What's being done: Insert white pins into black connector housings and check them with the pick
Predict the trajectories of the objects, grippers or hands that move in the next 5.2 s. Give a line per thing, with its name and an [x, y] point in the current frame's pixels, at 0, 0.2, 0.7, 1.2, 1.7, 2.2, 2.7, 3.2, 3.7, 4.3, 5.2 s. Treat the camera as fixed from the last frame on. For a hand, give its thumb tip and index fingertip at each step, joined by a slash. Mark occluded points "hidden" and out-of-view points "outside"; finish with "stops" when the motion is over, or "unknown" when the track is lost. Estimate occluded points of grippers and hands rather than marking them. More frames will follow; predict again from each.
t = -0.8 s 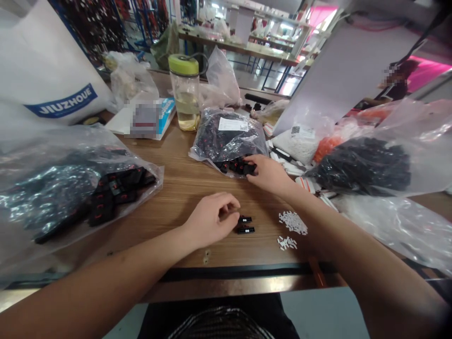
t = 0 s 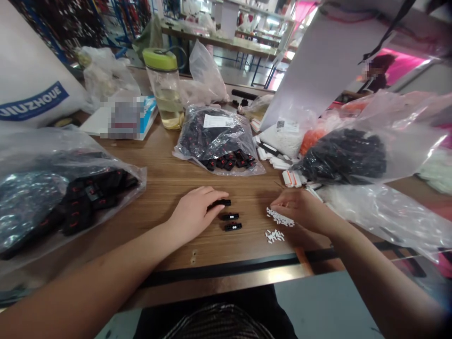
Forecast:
small white pin: hidden hidden [238, 204] hidden hidden hidden [228, 205] stops
left hand: [222, 205]/[227, 198] [223, 207]/[227, 202] [221, 210]/[222, 206] stops
right hand: [275, 208]/[273, 213] [271, 207]/[270, 214] [239, 204]/[239, 207] [230, 204]/[232, 206] [232, 208]/[230, 212] [232, 210]/[229, 213] [235, 210]/[228, 211] [275, 199]/[275, 203] [284, 200]/[284, 204] [285, 200]/[282, 205] [280, 198]/[280, 203]

